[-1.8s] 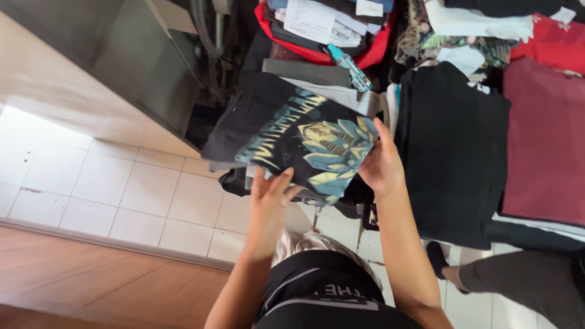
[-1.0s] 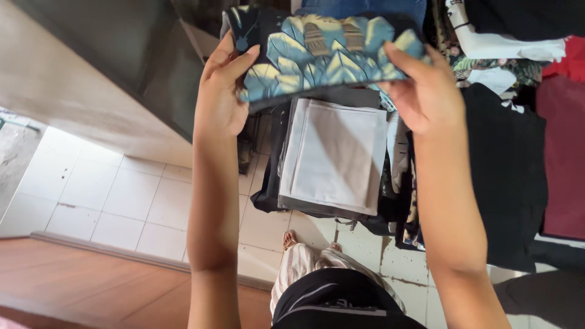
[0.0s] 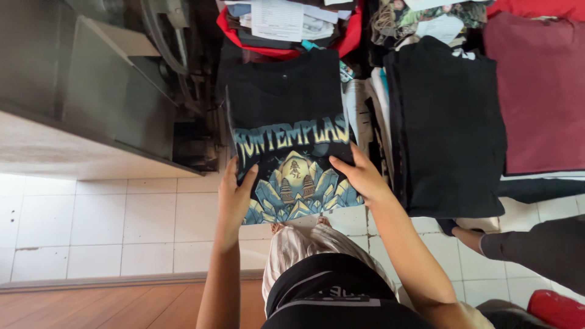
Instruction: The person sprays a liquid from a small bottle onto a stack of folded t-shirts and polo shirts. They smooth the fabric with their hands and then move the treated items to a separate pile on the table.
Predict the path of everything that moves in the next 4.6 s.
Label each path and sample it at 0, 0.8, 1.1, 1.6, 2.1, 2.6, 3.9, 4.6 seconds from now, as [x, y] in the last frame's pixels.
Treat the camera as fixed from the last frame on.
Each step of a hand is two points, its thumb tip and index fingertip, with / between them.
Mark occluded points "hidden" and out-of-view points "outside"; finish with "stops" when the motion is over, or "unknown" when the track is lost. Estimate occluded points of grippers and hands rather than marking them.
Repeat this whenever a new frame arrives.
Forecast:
black graphic t-shirt: [292, 139] [338, 135] [502, 107] [545, 108] [522, 104] [511, 104] [520, 115] [545, 99]
left hand: [255, 166]/[249, 156] [282, 135]/[285, 129] [447, 100]/[440, 84] [506, 128]/[475, 109] [482, 140]/[453, 123] [467, 90]/[453, 86] [529, 131]/[514, 104] [536, 175]/[520, 142]
right hand: [331, 159]/[330, 144] [383, 135]/[375, 113] [558, 109]/[548, 81] [581, 127]/[579, 115] [554, 129]/[546, 118] [546, 99]/[540, 89] [540, 132]/[524, 112] [544, 170]/[546, 142]

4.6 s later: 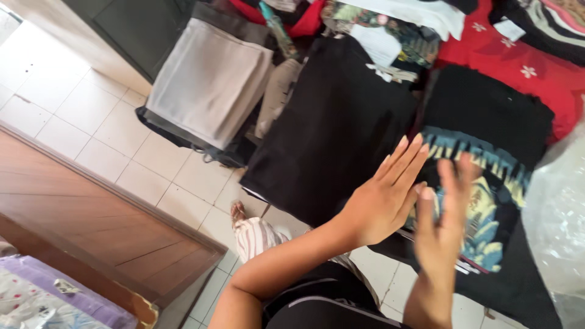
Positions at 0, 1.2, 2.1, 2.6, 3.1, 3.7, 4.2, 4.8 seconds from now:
stack of folded white and gray cloths: [210, 82] [269, 85] [272, 91] [266, 87] [330, 24] outside outside hidden
left hand: [415, 192]/[417, 153] [223, 105]/[208, 100] [222, 91]/[218, 80] [203, 65]/[208, 53] outside outside outside [284, 89]/[295, 75]
right hand: [429, 195]/[445, 169] [271, 122]/[286, 133] [265, 111]/[288, 111] [268, 89]/[286, 81] [345, 22]/[369, 11] outside outside [318, 86]/[321, 68]

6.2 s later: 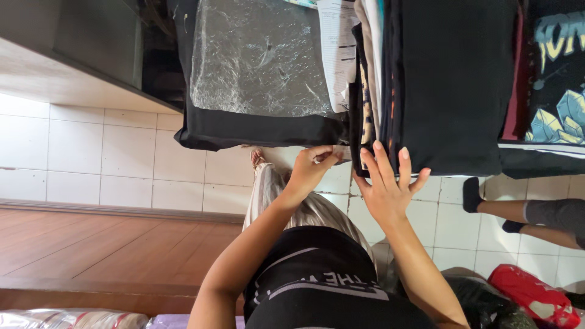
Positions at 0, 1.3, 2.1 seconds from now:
small white paper tag: [338, 154] [315, 10] outside
left hand: [337, 156]/[340, 153] [285, 53]/[286, 29] outside
right hand: [358, 166]/[366, 151] [339, 4]/outside outside

